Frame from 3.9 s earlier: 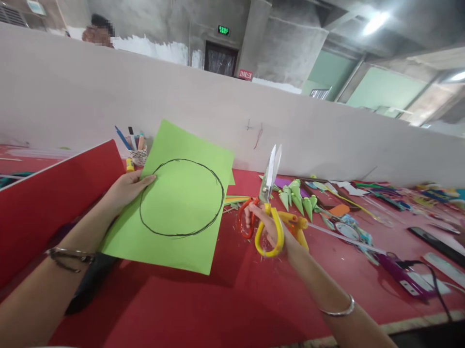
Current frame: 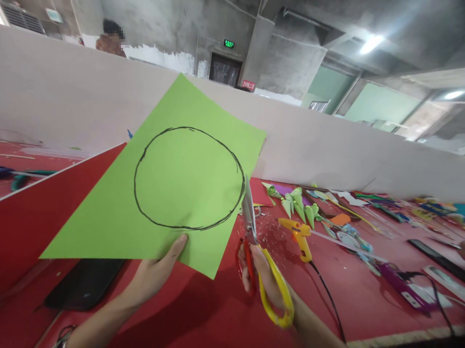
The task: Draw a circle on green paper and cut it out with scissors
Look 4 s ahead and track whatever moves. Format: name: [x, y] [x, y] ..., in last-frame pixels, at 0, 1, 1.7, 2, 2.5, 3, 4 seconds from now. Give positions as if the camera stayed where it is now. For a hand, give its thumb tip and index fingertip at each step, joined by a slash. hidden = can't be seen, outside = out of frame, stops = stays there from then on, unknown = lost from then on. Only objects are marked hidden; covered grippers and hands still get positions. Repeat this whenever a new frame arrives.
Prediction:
scissors with yellow and red handles: hidden [255, 240] [247, 231] stops
left hand: [184, 237]/[187, 231] [191, 236]/[193, 229] [186, 231]/[187, 221] [183, 233]/[186, 226] [180, 232]/[182, 221] [178, 231]/[178, 219] [173, 231]/[175, 228]

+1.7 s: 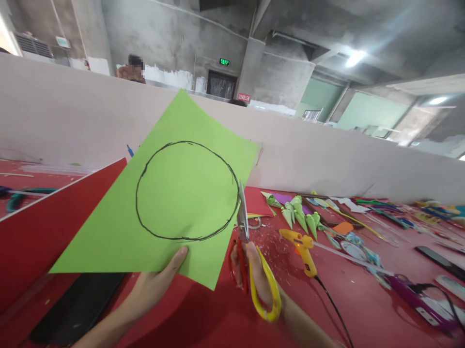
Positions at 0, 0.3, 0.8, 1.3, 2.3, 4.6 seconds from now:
green paper with drawn circle: [182, 193] [180, 201] [180, 200] [183, 199] [184, 201] [183, 205]
left hand: [184, 249]/[185, 237] [182, 251]/[185, 243] [179, 250]/[180, 238] [176, 249]/[177, 235] [171, 249]/[174, 245] [152, 234]/[153, 232]

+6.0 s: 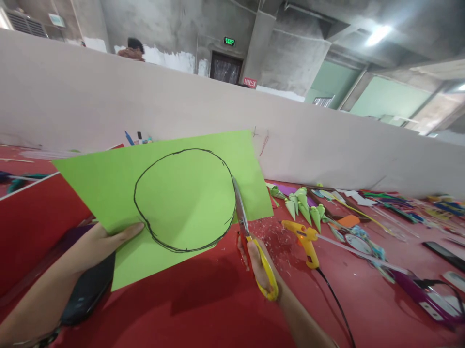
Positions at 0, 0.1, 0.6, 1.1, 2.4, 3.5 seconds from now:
green paper with drawn circle: [179, 198] [179, 198] [177, 203] [180, 204] [205, 190] [189, 179]
left hand: [147, 224]/[147, 218] [145, 223]/[146, 218] [135, 222]/[136, 216] [139, 217]/[135, 214] [162, 223]/[197, 208] [189, 215]/[187, 205]
right hand: [246, 238]/[246, 253] [246, 238]/[246, 254] [245, 246]/[234, 254] [247, 243]/[243, 256] [245, 237]/[238, 253] [243, 247]/[232, 248]

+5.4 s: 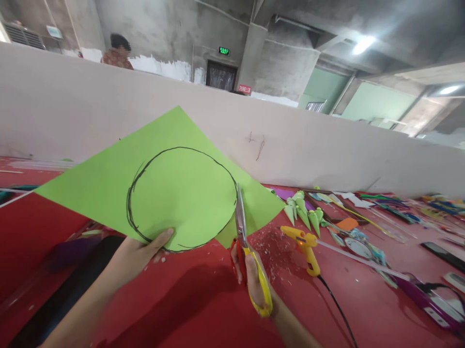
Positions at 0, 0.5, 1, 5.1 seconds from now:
left hand: [172, 231]/[157, 257] [169, 232]/[154, 256] [171, 236]/[157, 260] [146, 217]/[141, 231]

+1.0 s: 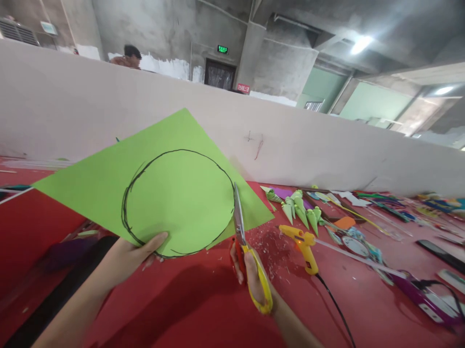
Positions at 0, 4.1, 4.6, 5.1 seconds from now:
left hand: [169, 236]/[155, 260] [143, 217]/[139, 231] [144, 215]/[142, 228] [142, 219]/[138, 231]
right hand: [245, 250]/[233, 258] [241, 254]/[235, 267] [242, 251]/[238, 268] [239, 255]/[233, 267]

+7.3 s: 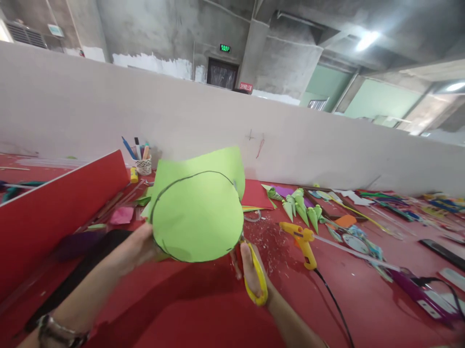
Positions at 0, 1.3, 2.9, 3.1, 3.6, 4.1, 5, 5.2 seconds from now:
green paper with drawn circle: [198, 208] [172, 191] [175, 197] [176, 195] [173, 192] [178, 197] stops
left hand: [166, 221]/[177, 222] [154, 217]/[154, 210] [150, 221]/[149, 213] [146, 217]/[147, 211] [140, 208]/[142, 216] [145, 209]/[147, 217] [142, 205]/[139, 216] [141, 205]/[139, 213]
right hand: [240, 244]/[234, 261] [237, 260]/[227, 261] [241, 253]/[234, 264] [240, 254]/[232, 266] unknown

